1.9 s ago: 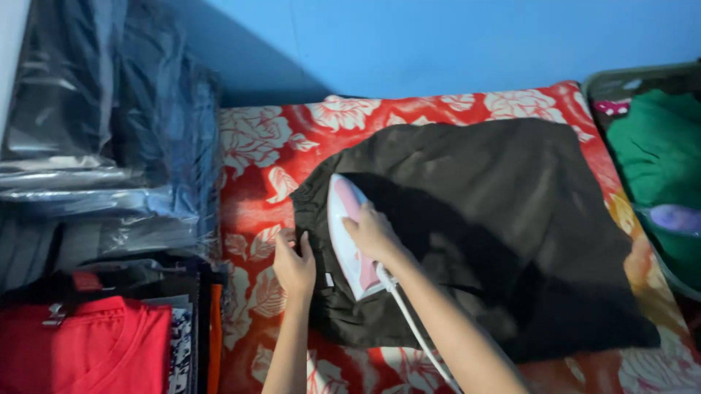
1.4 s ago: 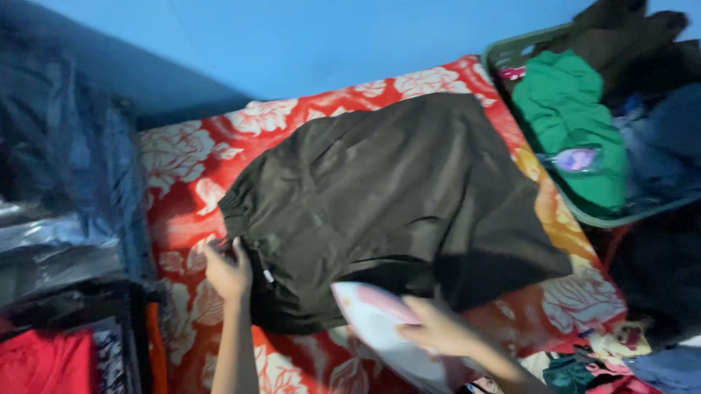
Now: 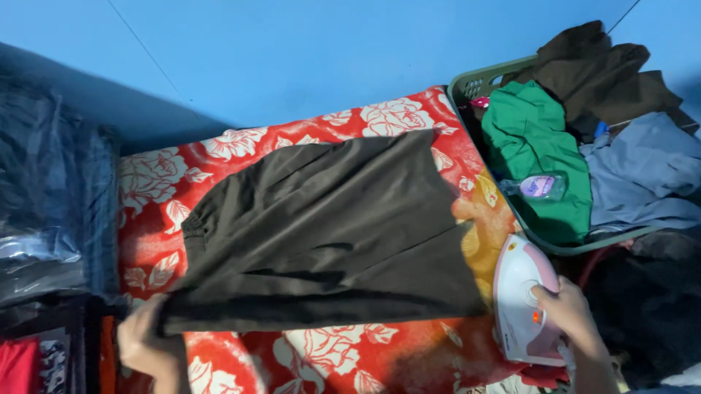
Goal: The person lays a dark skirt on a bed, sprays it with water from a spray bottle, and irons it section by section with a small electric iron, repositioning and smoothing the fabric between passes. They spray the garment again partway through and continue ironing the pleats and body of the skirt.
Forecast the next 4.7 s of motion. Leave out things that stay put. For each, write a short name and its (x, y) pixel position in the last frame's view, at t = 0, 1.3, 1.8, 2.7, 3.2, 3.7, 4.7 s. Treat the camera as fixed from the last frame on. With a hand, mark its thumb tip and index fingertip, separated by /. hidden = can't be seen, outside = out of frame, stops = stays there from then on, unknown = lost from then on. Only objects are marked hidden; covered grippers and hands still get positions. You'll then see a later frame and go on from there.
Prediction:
dark olive pleated skirt: (334, 241) (377, 211) (353, 193) (330, 198) stops
pink and white electric iron: (528, 301) hidden (530, 262) stops
clear spray bottle with purple nozzle: (537, 186) (537, 186) (537, 186) (547, 145) (582, 180) (541, 129) (368, 255)
left hand: (162, 308)/(165, 296) outside (238, 222)/(190, 228) unknown
right hand: (536, 290)/(544, 295) outside (442, 179)/(461, 165) (538, 149)/(550, 141) (544, 147)/(547, 144) (565, 81)/(563, 76) (347, 221)/(350, 212)

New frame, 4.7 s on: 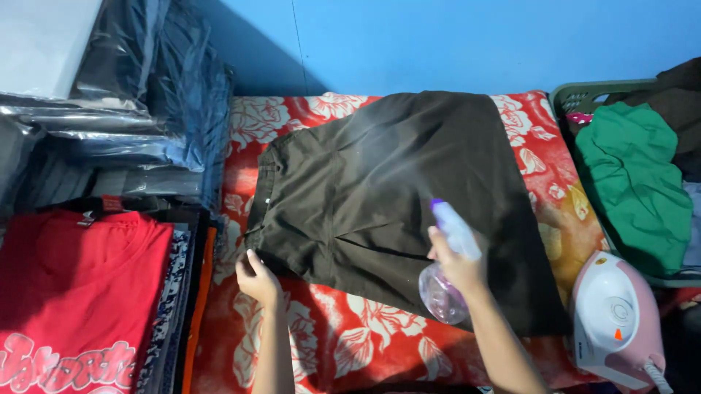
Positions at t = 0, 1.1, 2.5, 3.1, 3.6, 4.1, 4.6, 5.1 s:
dark olive pleated skirt: (400, 208) (400, 208) (400, 208) (398, 204) (410, 192) (425, 128) (394, 194) (392, 189)
clear spray bottle with purple nozzle: (449, 271) outside outside (634, 191) stops
left hand: (249, 251)/(248, 252) (252, 254)/(253, 253) (248, 250)/(243, 252) (262, 247)/(262, 250) (261, 215)/(254, 225) (202, 161)/(199, 165) (257, 275)/(238, 274) (277, 223)/(239, 235)
right hand: (437, 233)/(440, 225) (612, 389)/(579, 376) outside (528, 261)/(553, 256) (571, 178)/(574, 161) (651, 89)/(693, 78) (555, 220)/(581, 229) (528, 155)/(542, 160)

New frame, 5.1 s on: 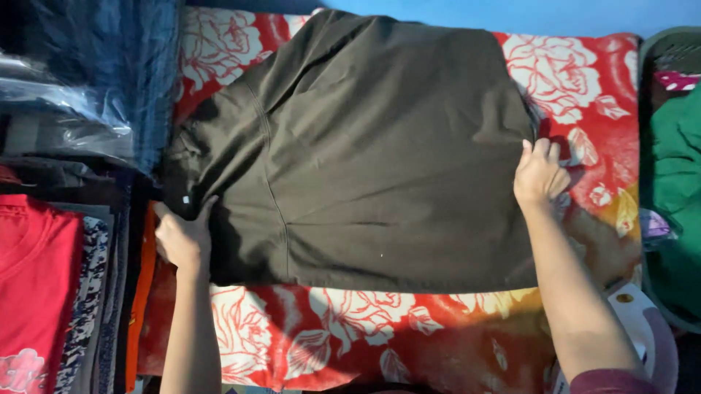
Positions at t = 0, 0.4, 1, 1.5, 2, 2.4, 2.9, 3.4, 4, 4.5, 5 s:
dark olive pleated skirt: (361, 164) (354, 155) (359, 155) (359, 159) (345, 166) stops
pink and white electric iron: (635, 339) (635, 339) (635, 339) (602, 317) (440, 273) (356, 255) (407, 247) (350, 259) (370, 263) (447, 261) (503, 233)
left hand: (215, 199)/(166, 211) (211, 207)/(175, 233) (203, 216)/(174, 227) (195, 215)/(183, 242) (176, 223)/(174, 244) (179, 226)/(179, 246) (177, 229)/(176, 249) (171, 230)/(171, 242) (314, 260)/(293, 233) (364, 256)/(366, 217) (395, 263)/(381, 221)
right hand: (525, 141)/(540, 149) (520, 186)/(535, 188) (565, 213)/(590, 231) (617, 283)/(637, 281) (444, 258)/(449, 235) (347, 252)/(357, 230) (403, 227)/(420, 211) (341, 241)/(356, 226) (370, 234)/(365, 227) (448, 230)/(449, 225) (510, 201)/(524, 213)

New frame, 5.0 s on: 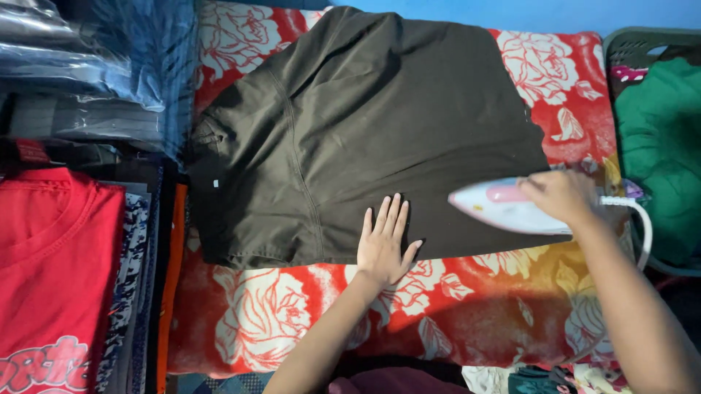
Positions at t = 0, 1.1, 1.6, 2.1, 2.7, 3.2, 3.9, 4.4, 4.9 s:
dark olive pleated skirt: (372, 148) (372, 148) (372, 148) (372, 148) (387, 169) (393, 182) (365, 174) (367, 166) (361, 174)
pink and white electric iron: (520, 205) (518, 202) (396, 219) (562, 223) (619, 234) (619, 234) (593, 223) (546, 210) (451, 209)
left hand: (421, 241)/(406, 202) (413, 240)/(397, 201) (314, 259)/(287, 234) (334, 269)/(291, 234) (372, 260)/(379, 251) (353, 282)/(360, 277) (294, 213)/(275, 208) (274, 214)/(261, 209) (275, 215)/(253, 209)
right hand: (519, 182)/(530, 193) (519, 180)/(527, 187) (360, 212)/(381, 214) (571, 183)/(574, 199) (538, 255)/(528, 237) (537, 290)/(533, 288) (586, 198)/(605, 197) (529, 210)/(542, 193) (409, 219)/(428, 204)

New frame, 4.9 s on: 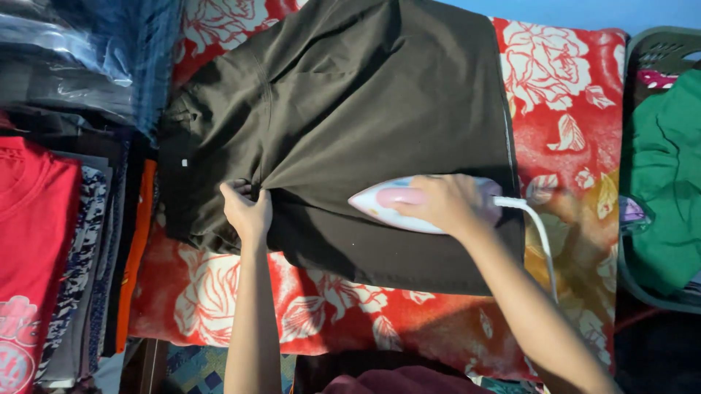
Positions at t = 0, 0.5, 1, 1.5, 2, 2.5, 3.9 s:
dark olive pleated skirt: (350, 159) (365, 153) (375, 152) (368, 154) (395, 71) (434, 110) (367, 161)
pink and white electric iron: (425, 204) (386, 205) (533, 217) (628, 244) stops
left hand: (262, 193)/(239, 184) (250, 196)/(239, 191) (238, 225)/(218, 225) (210, 200)/(193, 222) (141, 11)/(159, 13) (73, 78)/(83, 58) (221, 127)/(168, 128)
right hand: (392, 210)/(414, 196) (329, 206)/(354, 195) (493, 196)/(511, 187) (498, 216)/(533, 217) (621, 48)/(610, 60) unknown

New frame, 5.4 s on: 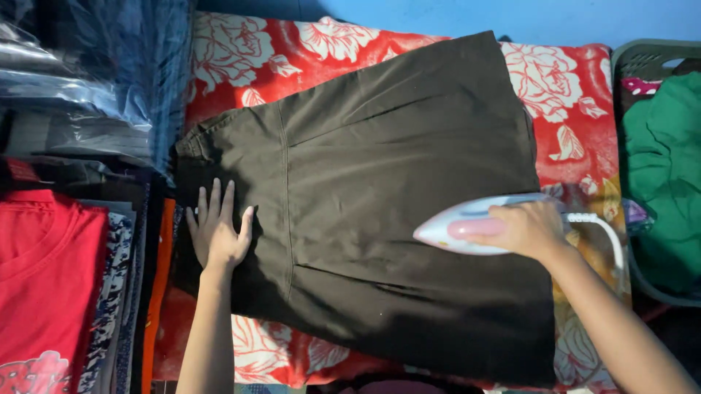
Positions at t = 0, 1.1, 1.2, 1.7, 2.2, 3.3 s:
pink and white electric iron: (487, 227) (433, 241) (425, 226) (367, 233) (343, 228) (482, 207)
right hand: (470, 233)/(502, 222) (418, 239)/(451, 226) (412, 220)/(448, 209) (349, 238)/(380, 216) (316, 227)/(354, 210) (462, 197)/(496, 191)

